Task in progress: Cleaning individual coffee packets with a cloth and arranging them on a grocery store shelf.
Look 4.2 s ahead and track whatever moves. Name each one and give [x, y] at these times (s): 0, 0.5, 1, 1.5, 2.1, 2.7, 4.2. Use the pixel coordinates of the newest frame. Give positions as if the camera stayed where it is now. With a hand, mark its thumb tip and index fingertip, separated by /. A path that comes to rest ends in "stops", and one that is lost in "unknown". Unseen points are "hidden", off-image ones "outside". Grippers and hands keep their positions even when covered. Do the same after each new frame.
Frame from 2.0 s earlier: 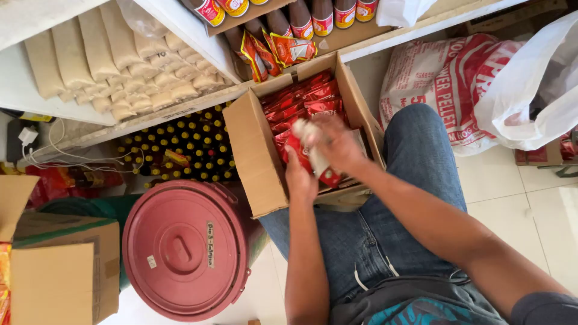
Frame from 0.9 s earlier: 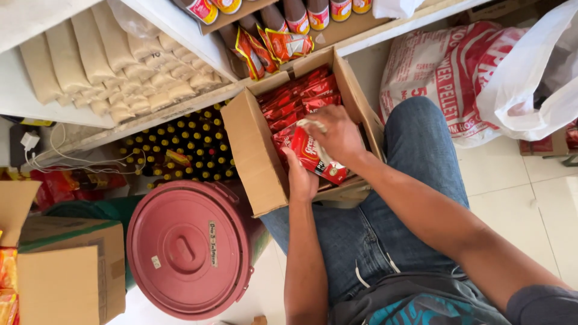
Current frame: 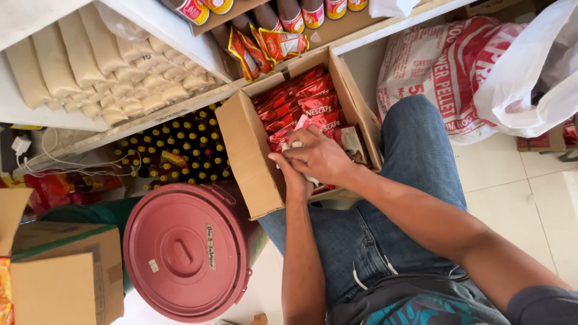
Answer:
red Great Taste coffee packet: [296, 137] [293, 148] [301, 150] [299, 150] [299, 147] [291, 143] [287, 143]
white cloth: [298, 155] [310, 152] [325, 136] [317, 144] [312, 138] [313, 128] [308, 157]
left hand: [269, 152]/[297, 135] [290, 143]/[297, 140] [281, 151]/[286, 138] [303, 152]/[301, 144] [292, 140]/[305, 133] [278, 143]/[291, 134] [261, 151]/[286, 129]
right hand: [290, 160]/[286, 158] [299, 144]/[294, 138] [312, 126]/[317, 113] [305, 134]/[305, 121] [304, 126]/[309, 112] [310, 114]/[319, 97] [298, 151]/[292, 145]

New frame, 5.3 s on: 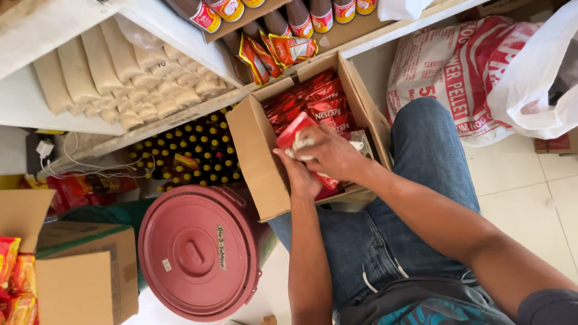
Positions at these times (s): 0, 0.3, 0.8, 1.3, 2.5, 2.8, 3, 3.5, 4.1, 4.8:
red Great Taste coffee packet: [301, 140] [307, 148] [313, 148] [306, 146] [303, 140] [293, 136] [303, 140] [299, 143] [294, 140] [284, 138]
white cloth: [301, 150] [319, 141] [329, 134] [326, 141] [323, 131] [308, 162] [322, 132] [317, 145] [317, 140] [307, 145]
left hand: [270, 150]/[302, 135] [297, 141]/[314, 134] [298, 141]/[316, 135] [291, 143]/[304, 135] [303, 143]/[305, 134] [287, 142]/[299, 138] [286, 138]/[301, 130] [286, 142]/[306, 134] [289, 142]/[300, 135] [285, 140]/[296, 134]
right hand: [304, 162]/[293, 159] [315, 138]/[307, 129] [326, 129]/[322, 116] [320, 135]/[316, 122] [321, 131]/[322, 114] [303, 160]/[297, 147] [321, 133]/[321, 115] [315, 143]/[311, 128] [312, 138]/[311, 119] [306, 149]/[304, 134]

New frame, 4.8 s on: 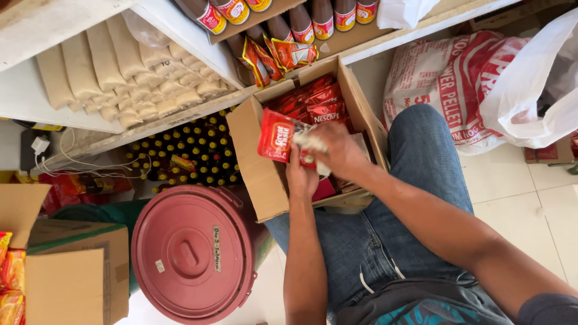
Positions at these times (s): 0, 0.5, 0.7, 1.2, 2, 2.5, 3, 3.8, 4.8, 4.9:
red Great Taste coffee packet: [289, 142] [297, 139] [301, 140] [315, 145] [293, 140] [289, 140] stops
white cloth: [312, 149] [320, 145] [322, 146] [339, 139] [321, 167] [320, 164] [317, 164] [329, 147] [331, 144] [325, 150]
left hand: [290, 143]/[301, 138] [300, 142]/[311, 135] [309, 147]/[317, 143] [317, 151]/[318, 148] [289, 144]/[306, 139] [297, 145]/[308, 140] [297, 145]/[307, 144] [279, 144]/[304, 132] [290, 144]/[309, 135] [285, 144]/[306, 132]
right hand: [311, 152]/[310, 137] [319, 146]/[316, 130] [320, 145]/[316, 128] [332, 135]/[331, 119] [319, 164]/[310, 157] [318, 166]/[311, 158] [314, 168]/[310, 162] [326, 146]/[324, 137] [329, 139]/[325, 127] [323, 149]/[319, 139]

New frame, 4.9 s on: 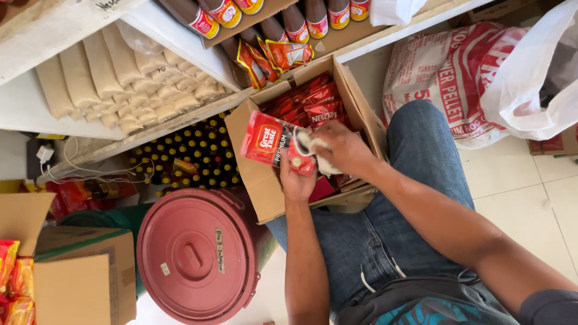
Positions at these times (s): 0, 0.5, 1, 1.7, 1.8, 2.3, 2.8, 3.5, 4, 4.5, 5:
red Great Taste coffee packet: [280, 144] [282, 138] [292, 133] [283, 132] [282, 132] [283, 134] [281, 136] [276, 138] stops
white cloth: [318, 151] [331, 140] [333, 148] [323, 169] [322, 175] [311, 144] [316, 141] [307, 172] stops
left hand: [278, 147]/[299, 134] [290, 144]/[297, 134] [312, 148]/[306, 145] [299, 145]/[298, 144] [296, 145]/[296, 142] [292, 144]/[296, 138] [277, 143]/[297, 138] [267, 149]/[288, 138] [269, 148]/[286, 138] [265, 151]/[284, 138] [265, 152]/[286, 139]
right hand: [316, 149]/[311, 140] [330, 121]/[326, 119] [327, 134]/[324, 127] [316, 162]/[314, 160] [313, 169]/[311, 165] [308, 149]/[311, 136] [314, 143]/[317, 134] [299, 173]/[302, 166] stops

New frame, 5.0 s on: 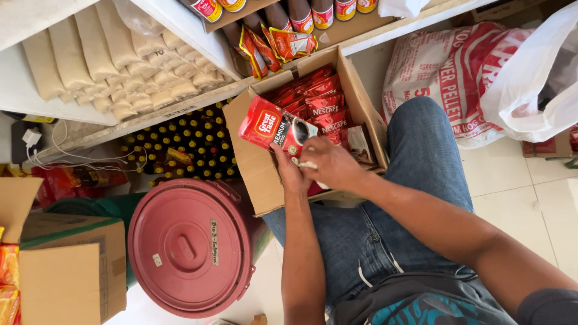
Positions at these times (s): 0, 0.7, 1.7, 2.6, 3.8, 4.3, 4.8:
red Great Taste coffee packet: [278, 129] [283, 127] [314, 140] [294, 134] [300, 135] [306, 139] [304, 138]
white cloth: [309, 168] [316, 159] [346, 137] [325, 160] [325, 138] [332, 136] [323, 148]
left hand: [267, 144]/[289, 132] [272, 141]/[299, 128] [326, 158]/[322, 143] [287, 136]/[301, 135] [282, 140]/[308, 129] [287, 143]/[307, 136] [288, 138]/[310, 126]
right hand: [303, 169]/[306, 164] [310, 157]/[313, 149] [335, 124]/[337, 119] [319, 154]/[321, 152] [322, 133]/[324, 126] [327, 128]/[329, 120] [317, 141]/[315, 136]

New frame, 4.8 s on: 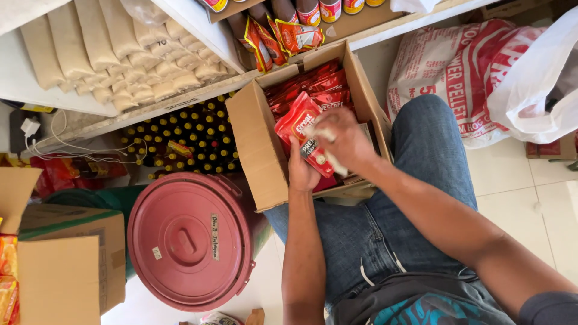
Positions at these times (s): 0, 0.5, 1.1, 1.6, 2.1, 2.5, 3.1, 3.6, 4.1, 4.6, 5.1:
red Great Taste coffee packet: [306, 135] [306, 138] [306, 140] [304, 140] [313, 142] [323, 146] [310, 141] [319, 145] [324, 148] stops
white cloth: [325, 144] [322, 149] [323, 142] [322, 149] [337, 140] [332, 128] [321, 142] [335, 130] [336, 130] [339, 130] [333, 130]
left hand: [290, 134]/[312, 122] [285, 135]/[311, 124] [287, 133]/[311, 122] [286, 136]/[310, 125] [294, 135]/[315, 130] [302, 138]/[321, 136] [274, 137]/[313, 121] [295, 135]/[317, 131] [292, 137]/[321, 130] [290, 138]/[323, 127] [311, 140]/[315, 128]
right hand: [320, 137]/[317, 132] [314, 143]/[312, 135] [317, 136]/[318, 130] [314, 142]/[309, 133] [328, 127]/[328, 120] [328, 128]/[326, 118] [315, 144]/[314, 141] [326, 119]/[328, 111] [327, 117]/[327, 107] [332, 117]/[332, 111] [326, 121]/[325, 116]

